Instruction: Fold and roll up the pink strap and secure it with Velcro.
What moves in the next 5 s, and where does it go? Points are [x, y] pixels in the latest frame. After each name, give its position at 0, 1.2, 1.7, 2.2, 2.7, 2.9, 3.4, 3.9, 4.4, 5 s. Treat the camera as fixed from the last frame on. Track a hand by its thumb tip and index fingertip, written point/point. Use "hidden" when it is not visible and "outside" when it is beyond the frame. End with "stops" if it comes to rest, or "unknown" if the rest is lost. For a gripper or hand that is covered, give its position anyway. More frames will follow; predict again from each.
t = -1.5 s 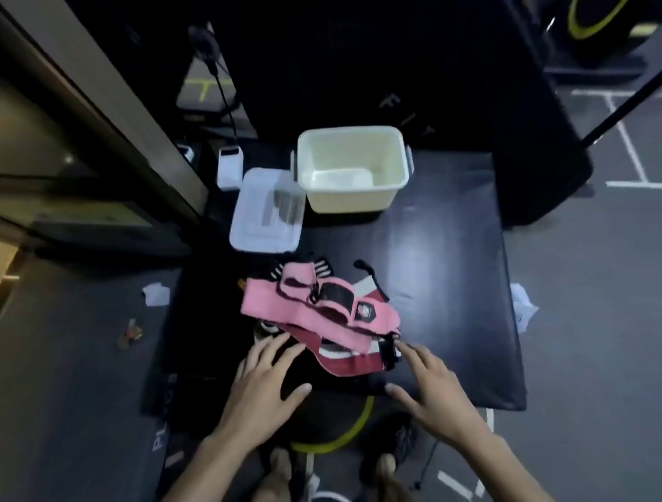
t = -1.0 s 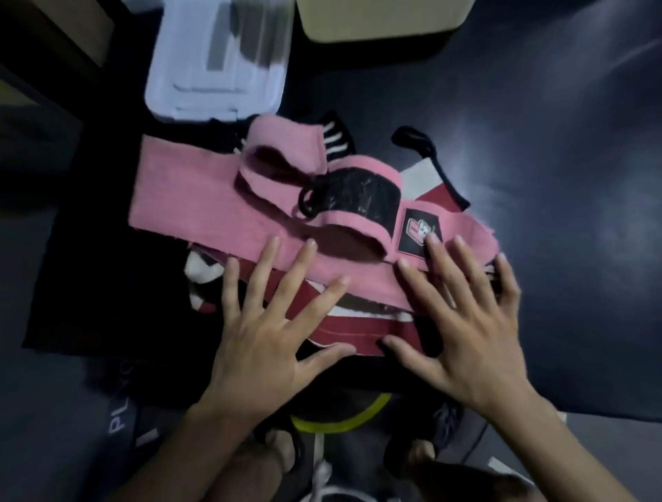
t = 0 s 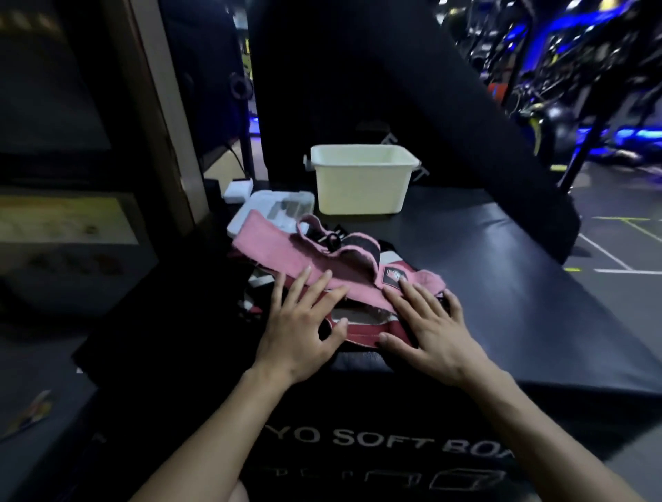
pink wrist strap with Velcro: [359, 248] [351, 238] [407, 193] [490, 225] [496, 252] [474, 286] [453, 274] [487, 258] [464, 284] [478, 302]
pink wrist strap with Velcro: [305, 264] [298, 246] [308, 249] stops
left hand: [347, 323]/[347, 292] [350, 279]/[356, 272] [352, 264]/[358, 249] [470, 264]/[462, 245] [415, 230]/[413, 240] [416, 224]/[412, 234] [390, 206]/[387, 203] [479, 260]/[460, 244] [447, 296]/[466, 277] [462, 300]/[475, 297]
right hand: [385, 334]/[387, 283] [349, 255]/[346, 224] [399, 193]/[401, 181] [490, 202]/[475, 222] [528, 232]/[521, 252] [505, 272]/[493, 254] [475, 261]/[431, 248] [502, 194]/[496, 144] [470, 243]/[458, 212] [446, 280]/[437, 269]

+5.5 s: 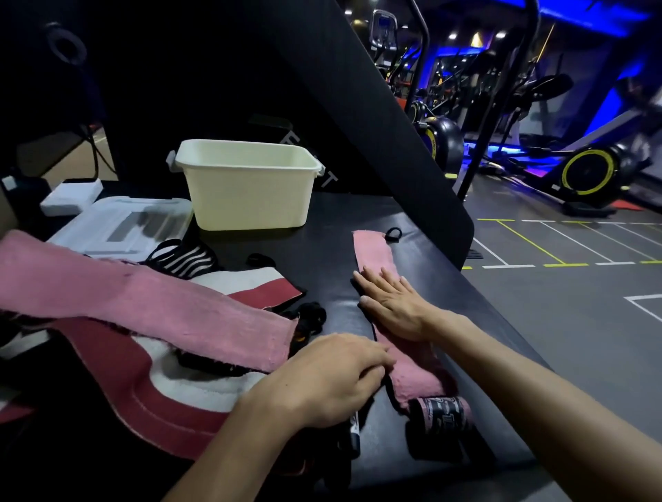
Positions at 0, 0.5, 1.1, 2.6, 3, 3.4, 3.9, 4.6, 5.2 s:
pink wrist strap with Velcro: [401, 342] [409, 346] [416, 367] stops
pink wrist strap with Velcro: [153, 304] [153, 304] [131, 299] [357, 267] [342, 294] [333, 307] [349, 257] [426, 292] [392, 290]
left hand: [385, 358]/[400, 349] [333, 347]/[349, 341] [195, 325]/[217, 298] [264, 343]/[294, 330] [268, 299]/[295, 309] [306, 303]/[322, 288] [343, 275]/[325, 282] [376, 302]/[385, 302] [375, 327]/[374, 346]
right hand: [363, 299]/[355, 273] [416, 447]/[389, 363] [313, 346]/[301, 326] [428, 234]/[429, 234] [360, 272]/[370, 281] [364, 326]/[336, 283] [387, 252]/[387, 209] [466, 249]/[474, 207] [395, 250]/[380, 230]

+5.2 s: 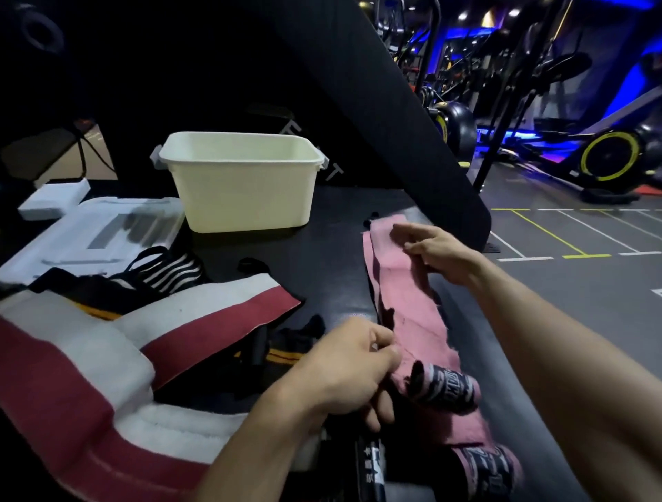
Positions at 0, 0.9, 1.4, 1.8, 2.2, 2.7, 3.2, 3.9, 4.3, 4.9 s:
pink wrist strap with Velcro: [445, 424] [445, 424] [445, 424] [445, 424] outside outside outside outside outside outside
pink wrist strap with Velcro: [409, 300] [408, 303] [407, 294] [426, 325] [455, 366] [473, 385] [466, 383] [499, 423] [515, 444] [509, 434]
left hand: [390, 351]/[389, 372] [416, 363]/[402, 372] [427, 358]/[427, 381] [454, 403]/[422, 376] [460, 495]/[480, 467] [488, 479]/[485, 469] [463, 473]/[468, 411] outside outside/[552, 482] outside
right hand: [410, 251]/[392, 229] [382, 255]/[393, 251] [394, 297]/[413, 311] [452, 391]/[448, 347] [547, 481]/[513, 468] outside outside outside outside outside

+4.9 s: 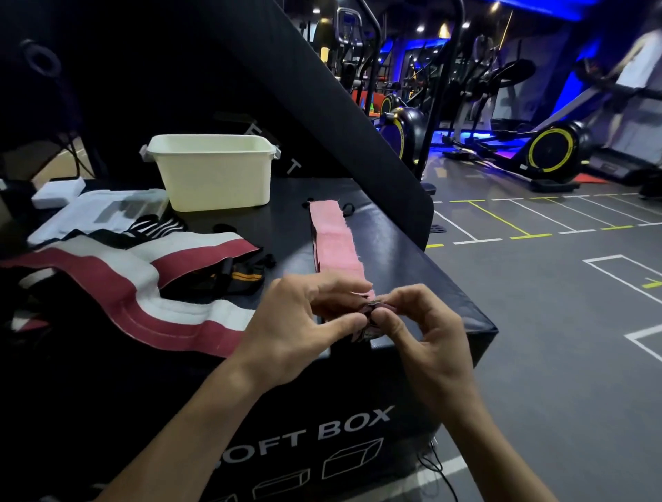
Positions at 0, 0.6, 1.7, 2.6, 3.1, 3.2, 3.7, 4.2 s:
pink wrist strap with Velcro: [342, 311] [328, 299] [315, 308] [328, 292] [333, 294] [333, 295] [328, 286] [327, 266]
pink wrist strap with Velcro: [337, 250] [355, 262] [345, 274] [347, 255] [350, 253] [351, 254] [350, 255] [356, 257]
left hand: [363, 321]/[368, 285] [313, 246]/[308, 253] [325, 242]/[317, 243] [308, 240]/[303, 241] [347, 258]/[326, 265] [346, 261]/[331, 265] [341, 266]/[316, 264] [394, 332]/[380, 328]
right hand: [373, 312]/[380, 308] [388, 308]/[391, 310] [378, 332]/[379, 336] [409, 300]/[403, 308] [399, 301]/[397, 296] [395, 301]/[392, 296] [399, 304]/[389, 301] [408, 299]/[397, 302]

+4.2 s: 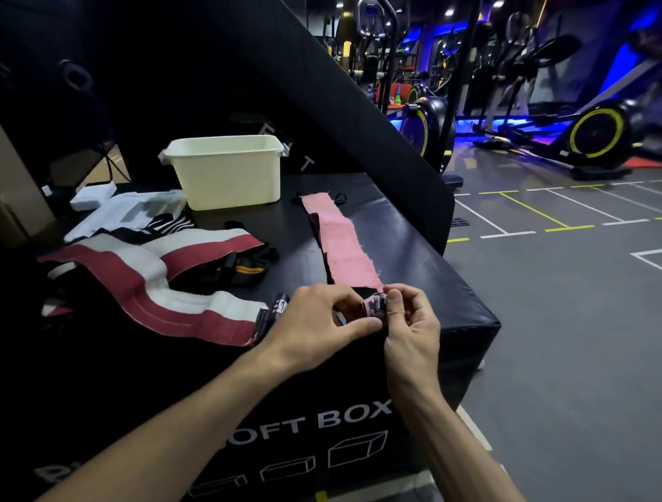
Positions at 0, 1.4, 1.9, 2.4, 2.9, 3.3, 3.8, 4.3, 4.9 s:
pink wrist strap with Velcro: [328, 259] [319, 261] [331, 267] [323, 247] stops
pink wrist strap with Velcro: [343, 248] [335, 248] [342, 245] [338, 236] [333, 240] stops
left hand: [379, 321]/[365, 318] [334, 271]/[316, 287] [332, 259]/[328, 265] [351, 301]/[349, 304] [349, 324]/[348, 314] [351, 324]/[350, 324] [352, 322]/[348, 319] [351, 316]/[343, 321] [348, 319]/[341, 312]
right hand: [396, 290]/[385, 293] [369, 305]/[364, 309] [372, 310]/[369, 314] [361, 307]/[357, 309] [361, 321]/[364, 310] [358, 336]/[360, 329] [360, 328]/[356, 328] [359, 327]/[360, 320] [356, 326]/[359, 316]

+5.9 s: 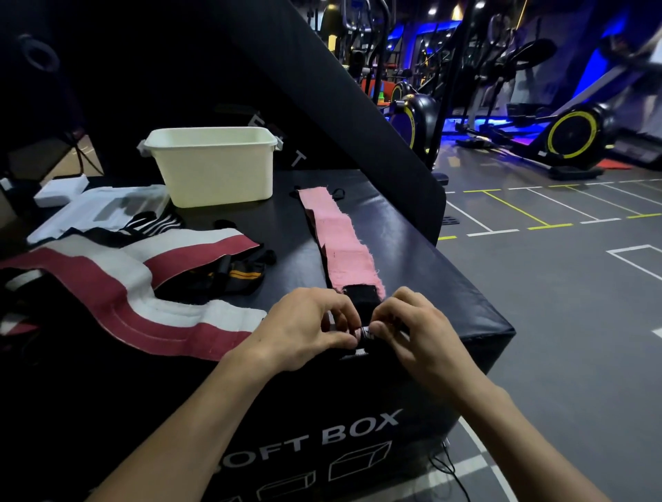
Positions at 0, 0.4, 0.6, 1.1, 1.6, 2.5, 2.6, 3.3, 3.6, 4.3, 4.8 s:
pink wrist strap with Velcro: [327, 259] [327, 258] [327, 257] [328, 259] [327, 259] [331, 258] [333, 259] [333, 260] [332, 260] [337, 281] [336, 279]
pink wrist strap with Velcro: [343, 250] [345, 249] [345, 248] [344, 249] [342, 249] [347, 249] [349, 251] [349, 252] [349, 252] [356, 270] [357, 269]
left hand: [359, 341]/[357, 327] [361, 334]/[357, 323] [356, 332]/[356, 322] [358, 337]/[355, 318] [357, 324]/[353, 318] [364, 306]/[355, 308] [366, 307]/[356, 311] [364, 323]/[342, 315] [362, 311]/[344, 311] [317, 263]/[311, 272] [350, 248]/[329, 248]
right hand: [370, 324]/[374, 324] [368, 330]/[379, 327] [367, 340]/[375, 329] [364, 324]/[371, 323] [364, 332]/[370, 317] [369, 313]/[371, 302] [371, 315]/[370, 305] [368, 323]/[369, 303] [368, 315]/[369, 300] [383, 314]/[372, 318] [382, 315]/[373, 320]

